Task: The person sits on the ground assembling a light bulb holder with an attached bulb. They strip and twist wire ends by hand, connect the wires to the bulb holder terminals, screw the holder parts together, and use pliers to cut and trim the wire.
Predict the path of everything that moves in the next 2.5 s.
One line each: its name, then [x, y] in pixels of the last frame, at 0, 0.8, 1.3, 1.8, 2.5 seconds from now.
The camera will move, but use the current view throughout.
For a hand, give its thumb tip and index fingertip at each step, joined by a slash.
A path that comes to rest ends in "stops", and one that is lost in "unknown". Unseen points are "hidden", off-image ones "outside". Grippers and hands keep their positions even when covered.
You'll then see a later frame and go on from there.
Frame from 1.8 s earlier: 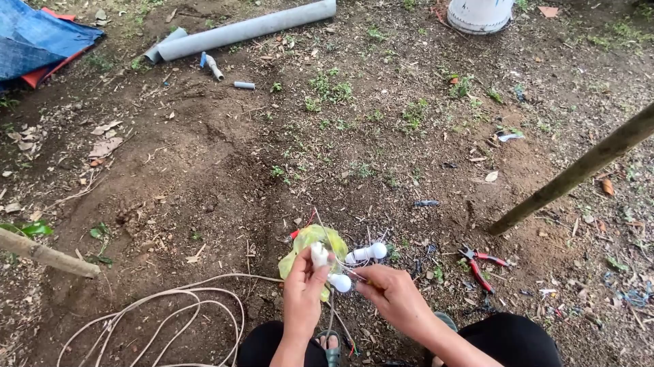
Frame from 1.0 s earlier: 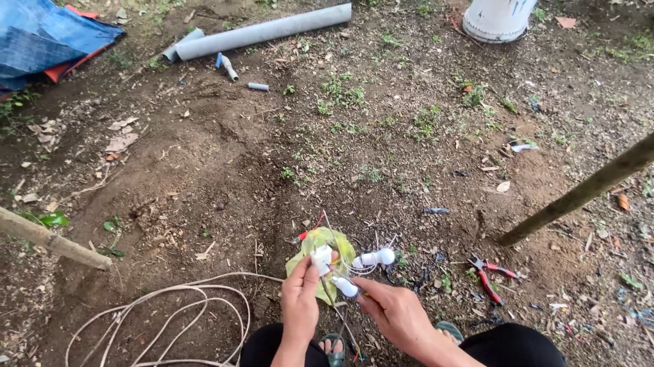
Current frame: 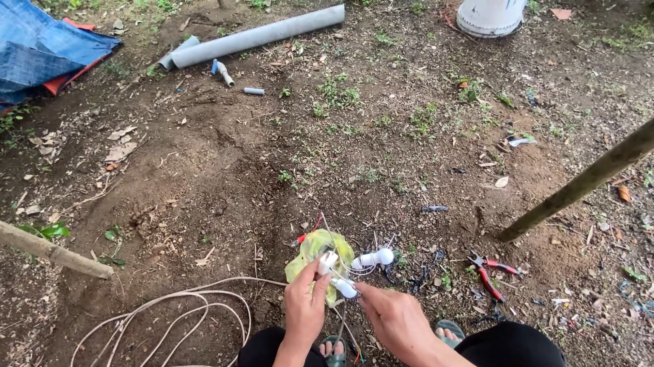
white plug with beige cord: [327, 262] [307, 260] [223, 273] [273, 291] [373, 275]
red and yellow screwdriver: [345, 279] [380, 258] [407, 272] [364, 298] [409, 280]
left hand: [328, 275]/[324, 256] [316, 274]/[299, 244] [242, 291]/[221, 265] [265, 327]/[249, 278] [373, 294]/[372, 255]
right hand: [369, 302]/[358, 285] [382, 275]/[372, 269] [384, 267]/[380, 273] [339, 303]/[322, 290] [380, 280]/[376, 262]

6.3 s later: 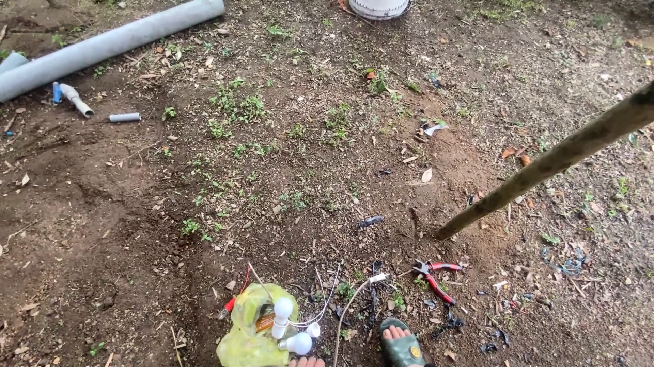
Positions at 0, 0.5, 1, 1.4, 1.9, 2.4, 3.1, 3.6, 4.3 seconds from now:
red and yellow screwdriver: hidden hidden hidden outside outside [392, 350] [393, 364] outside outside
dark cable with red and green wires: hidden [322, 346] [343, 316] [351, 319] [304, 309] [342, 334] [337, 337] [333, 339] [335, 342]
white bulb holder cap: [314, 330] [319, 325] [329, 316] outside [377, 354] [366, 330] [366, 338] [353, 335] [345, 354]
right hand: [391, 340]/[384, 329] [295, 342]/[297, 337] outside/[381, 363] outside/[366, 359] [370, 363]/outside [347, 361]/[350, 364] [344, 366]/[339, 364] [370, 351]/[349, 306] outside/[339, 343]

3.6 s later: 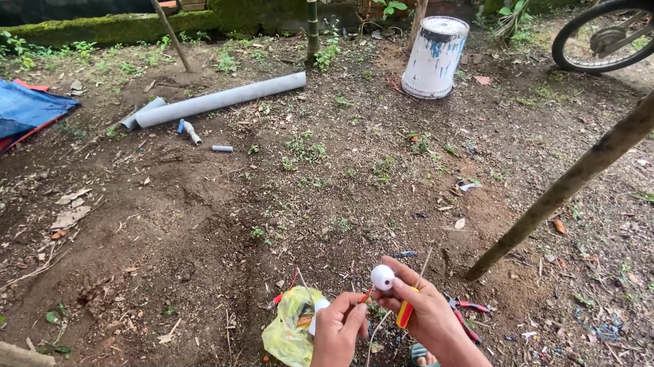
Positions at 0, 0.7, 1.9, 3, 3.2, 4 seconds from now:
red and yellow screwdriver: [408, 305] [408, 303] [404, 313] [411, 295] [414, 290] [393, 313]
dark cable with red and green wires: [366, 298] [367, 303] hidden [383, 303] [386, 301] [368, 309]
white bulb holder cap: [382, 276] [376, 289] [369, 304] [380, 327] [382, 333] [344, 347]
left hand: [363, 309]/[372, 304] [363, 312]/[373, 312] [376, 309]/[374, 293] [378, 338]/[379, 321] [385, 342]/[384, 321] [356, 307]/[360, 297]
right hand: [393, 283]/[381, 261] [383, 300]/[372, 282] [378, 302]/[374, 305] [389, 287]/[386, 291] [390, 287]/[388, 291] [372, 307]/[370, 316]

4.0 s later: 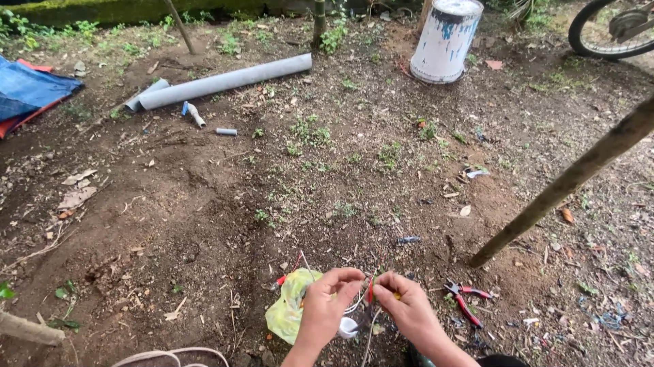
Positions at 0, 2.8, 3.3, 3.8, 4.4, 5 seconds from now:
red and yellow screwdriver: [396, 296] hidden [394, 280] [383, 287] [390, 278] [389, 276]
dark cable with red and green wires: [371, 292] hidden [386, 267] [378, 275] [383, 266] [383, 265]
white bulb holder body: hidden [321, 269] [345, 291] [333, 307] [336, 304] [339, 295]
white light bulb: hidden [327, 258] [370, 281] [363, 290] [368, 283] [366, 279]
left hand: [360, 288]/[365, 279] [326, 265]/[322, 259] [359, 297]/[354, 267] [342, 305]/[352, 298] [354, 297]/[339, 266] [358, 290]/[345, 260]

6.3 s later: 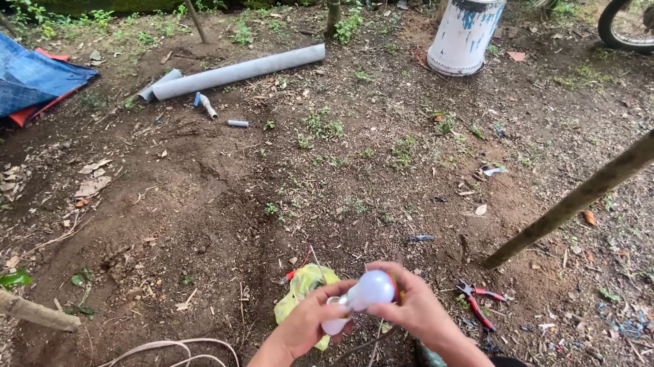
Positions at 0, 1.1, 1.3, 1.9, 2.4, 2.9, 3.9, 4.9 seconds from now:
red and yellow screwdriver: [399, 296] [417, 314] [417, 310] [393, 313] [401, 312] [408, 310] [416, 307] [408, 313]
dark cable with red and green wires: [393, 283] [386, 299] [389, 296] [366, 301] [372, 302] [380, 298] [395, 284] [379, 297]
white bulb holder body: [334, 321] [309, 316] [317, 290] [329, 303] [333, 298] [350, 291] [371, 304] [356, 288]
white light bulb: [374, 290] [323, 306] [323, 306] hidden hidden hidden hidden hidden
left hand: [344, 311]/[360, 286] [307, 299]/[312, 305] [324, 273]/[322, 266] [353, 307]/[354, 291] [359, 297]/[360, 295] [343, 282]/[348, 260] [376, 305]/[376, 286] [375, 301]/[360, 271]
right hand: [375, 314]/[365, 271] [391, 311]/[385, 306] [392, 306]/[390, 307] [367, 308]/[367, 310] [375, 309]/[374, 310] [381, 303]/[383, 307] [396, 290]/[390, 290] [381, 308]/[377, 308]

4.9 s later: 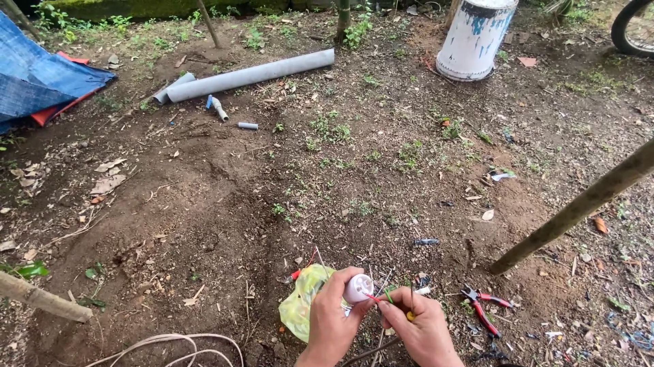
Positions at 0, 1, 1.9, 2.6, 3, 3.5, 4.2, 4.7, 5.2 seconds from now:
red and yellow screwdriver: [410, 315] [410, 311] [409, 323] [401, 335] [408, 324] [404, 326] [404, 328] [412, 320] [406, 323]
dark cable with red and green wires: [381, 299] [382, 296] [377, 323] [370, 336] [376, 325] [374, 327] [373, 328] [383, 309] [380, 315]
white bulb holder body: [359, 288] [332, 300] [338, 318] [336, 355] [342, 331] [340, 338] [338, 347] [341, 311] [357, 305]
left hand: [377, 301]/[362, 271] [359, 298]/[354, 299] [362, 325]/[361, 324] [358, 346]/[355, 343] [362, 334]/[363, 322] [359, 329]/[356, 331] [361, 338]/[353, 336] [358, 329]/[353, 299] [368, 328]/[369, 294]
right hand: [383, 309]/[379, 309] [384, 302]/[385, 307] [381, 324]/[386, 333] [384, 342]/[388, 342] [384, 330]/[386, 333] [382, 331]/[385, 336] [379, 335]/[387, 340] [388, 313]/[391, 325] [380, 321]/[386, 330]

